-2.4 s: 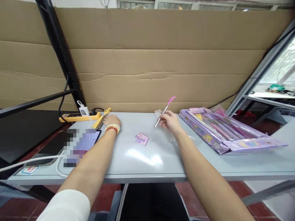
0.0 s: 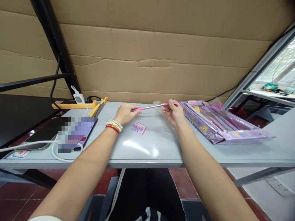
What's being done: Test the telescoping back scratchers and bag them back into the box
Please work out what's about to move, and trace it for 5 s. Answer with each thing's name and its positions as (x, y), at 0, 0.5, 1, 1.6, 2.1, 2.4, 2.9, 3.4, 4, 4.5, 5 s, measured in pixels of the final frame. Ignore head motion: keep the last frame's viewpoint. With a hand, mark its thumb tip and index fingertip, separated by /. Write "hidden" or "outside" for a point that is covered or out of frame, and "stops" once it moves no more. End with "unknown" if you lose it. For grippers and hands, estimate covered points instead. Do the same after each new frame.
pink telescoping back scratcher: (157, 106) (154, 109) (154, 109) (154, 109) (154, 108) (161, 108) (159, 107) (147, 113) (151, 107) (156, 109) (154, 126)
pink handle grip: (136, 110) (137, 110) (140, 112) (143, 112) hidden hidden hidden (111, 123) (81, 107) (56, 101) (119, 125)
left hand: (141, 111)/(141, 110) (139, 112)/(138, 113) (142, 113)/(140, 116) (145, 113)/(141, 119) (149, 113)/(149, 113) (128, 116)/(126, 119) (87, 115)/(90, 113) (142, 116)/(143, 116) (115, 109)/(116, 109) (95, 103)/(98, 105) (149, 126)/(150, 125)
right hand: (169, 98)/(170, 103) (162, 104)/(162, 108) (160, 103)/(160, 110) (158, 104)/(158, 110) (156, 104)/(154, 109) (207, 90)/(196, 101) (236, 90)/(242, 93) (158, 103)/(157, 109) (199, 105)/(201, 104) (234, 104)/(235, 112) (164, 117)/(166, 123)

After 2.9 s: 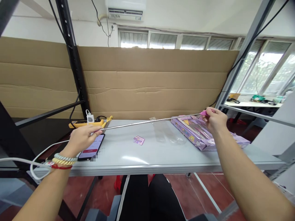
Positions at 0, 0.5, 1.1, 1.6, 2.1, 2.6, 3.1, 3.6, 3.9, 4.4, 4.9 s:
pink telescoping back scratcher: (152, 122) (144, 127) (146, 122) (150, 123) (149, 136) (152, 122) (148, 128) (157, 127) (158, 118) (150, 125) (151, 124)
pink handle grip: hidden (119, 134) (98, 124) (83, 121) (124, 135) (87, 117) (114, 129) (149, 132) (161, 131) (154, 135) (155, 135)
left hand: (102, 129)/(103, 128) (140, 129)/(141, 129) (121, 124)/(121, 125) (107, 121)/(109, 122) (146, 136)/(147, 136) (108, 120)/(111, 119) (135, 129)/(136, 129) (149, 132)/(149, 122) (134, 116)/(136, 116) (143, 142)/(144, 134) (134, 125)/(133, 125)
right hand: (204, 107)/(207, 109) (150, 119)/(150, 123) (180, 119)/(182, 118) (205, 117)/(207, 122) (155, 128)/(157, 133) (207, 123)/(214, 123) (170, 123)/(175, 124) (154, 123)/(149, 129) (158, 111)/(155, 117) (148, 123)/(147, 123) (150, 120)/(149, 124)

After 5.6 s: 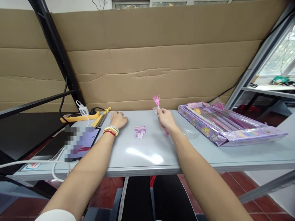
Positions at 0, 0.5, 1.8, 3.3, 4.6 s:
pink telescoping back scratcher: (160, 113) (153, 116) (150, 116) (153, 115) hidden
pink handle grip: (166, 131) hidden (160, 132) (159, 130) hidden
small purple label card: (140, 128) (140, 128) (144, 119) (143, 130) (143, 130)
left hand: (126, 118)/(123, 116) (141, 131)/(141, 127) (143, 118)/(144, 118) (131, 121)/(131, 119) (140, 124)/(136, 129)
right hand: (156, 110)/(158, 115) (154, 123)/(155, 123) (145, 119)/(148, 120) (149, 111)/(150, 115) unknown

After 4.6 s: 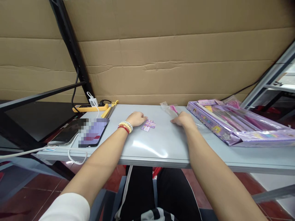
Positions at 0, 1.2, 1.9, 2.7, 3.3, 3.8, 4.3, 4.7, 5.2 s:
pink telescoping back scratcher: hidden (178, 101) (155, 107) (154, 112) (153, 113) (146, 107) (142, 106) (145, 102) (149, 113)
pink handle grip: hidden hidden (160, 113) hidden hidden (152, 111) (150, 111) (149, 109) (153, 116)
clear plastic sleeve: hidden (163, 101) (134, 94) (119, 92) (129, 90) (121, 90) (128, 96) (144, 100) (148, 111)
left hand: (147, 118)/(143, 123) (154, 115)/(149, 110) (141, 99)/(141, 101) (139, 101)/(138, 103) (147, 103)/(148, 107) (142, 98)/(142, 101) (143, 101)/(144, 104) (155, 111)/(154, 114) (158, 119)/(156, 124)

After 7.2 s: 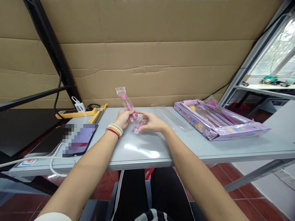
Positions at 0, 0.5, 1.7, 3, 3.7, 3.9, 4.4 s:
pink telescoping back scratcher: (129, 106) (132, 105) (145, 111) (153, 123) (132, 104) (132, 104) (133, 101)
pink handle grip: (133, 114) (135, 115) (142, 117) (144, 117) (133, 113) stops
clear plastic sleeve: (128, 105) (131, 104) (146, 109) (156, 126) (132, 100) (132, 102) (133, 99)
left hand: (135, 110)/(135, 110) (139, 112)/(136, 109) (144, 124)/(144, 117) (135, 111)/(141, 111) (137, 116)/(137, 113) stops
right hand: (137, 131)/(134, 114) (138, 125)/(136, 126) (139, 120)/(146, 122) (140, 118)/(138, 111) (143, 122)/(143, 120) (141, 125)/(142, 123) (142, 132)/(145, 125)

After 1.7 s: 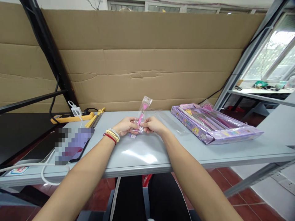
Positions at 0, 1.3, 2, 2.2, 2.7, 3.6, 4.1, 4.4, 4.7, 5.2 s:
pink telescoping back scratcher: (142, 115) (150, 127) (129, 108) (129, 109) (130, 105) (140, 108) (142, 113) (144, 114) (145, 114) (146, 115)
pink handle grip: (140, 122) (141, 121) (130, 117) (130, 117) (130, 116) (133, 116) (134, 117) (135, 117) stops
clear plastic sleeve: (143, 113) (154, 130) (129, 105) (129, 106) (130, 103) (143, 104) (145, 111) (148, 112) (149, 113) (150, 114)
small purple label card: hidden hidden (137, 130) (138, 131) (139, 130) (156, 111) (163, 107) (160, 108) (162, 108) (166, 109)
left hand: (141, 128)/(142, 121) (133, 116)/(138, 115) (134, 121)/(134, 118) (133, 122)/(133, 119) (134, 121)/(132, 117) (132, 123)/(136, 117) (128, 121)/(134, 117) (129, 121)/(135, 117) stops
right hand: (137, 124)/(143, 126) (137, 123)/(135, 115) (140, 126)/(140, 124) (138, 130)/(140, 128) (139, 136)/(142, 129) (155, 109)/(157, 111) (163, 108)/(164, 109) (161, 111)/(161, 111) (162, 111)/(163, 112) (165, 111)/(166, 112)

